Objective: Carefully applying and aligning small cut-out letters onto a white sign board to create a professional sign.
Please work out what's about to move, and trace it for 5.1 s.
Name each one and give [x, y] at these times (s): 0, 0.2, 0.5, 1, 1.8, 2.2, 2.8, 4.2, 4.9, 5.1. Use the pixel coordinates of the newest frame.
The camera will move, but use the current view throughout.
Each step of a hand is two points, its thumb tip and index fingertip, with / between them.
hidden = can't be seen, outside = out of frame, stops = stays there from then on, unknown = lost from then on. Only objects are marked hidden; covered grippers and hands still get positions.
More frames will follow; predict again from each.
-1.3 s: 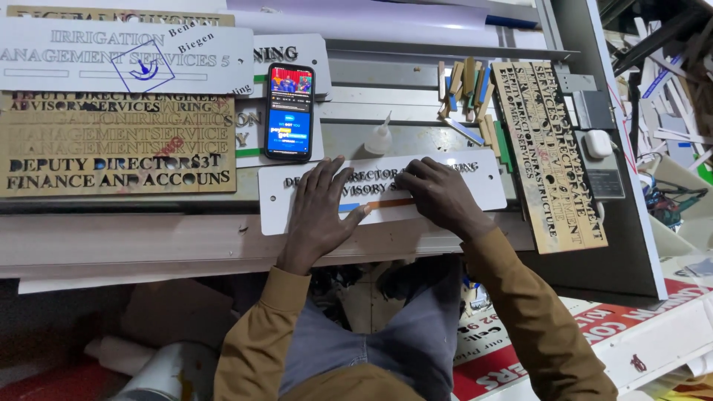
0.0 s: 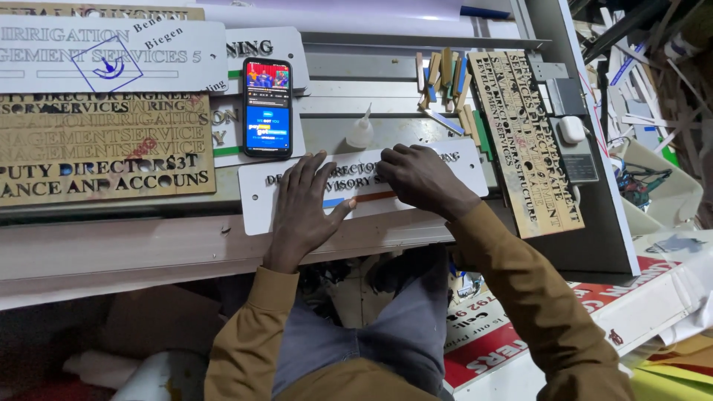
small black cut-out letter: [422, 138] [422, 138] [422, 138] [422, 138] [422, 138] [422, 138] hidden [425, 192] hidden hidden
right hand: [386, 174]/[387, 175] [387, 178]/[384, 177] [386, 183]/[390, 178] [401, 180]/[407, 171] [404, 170]/[398, 166] [397, 163]/[393, 162] [401, 157]/[400, 155] [427, 194]/[422, 186] [396, 177]/[392, 172] [394, 177]/[393, 174]

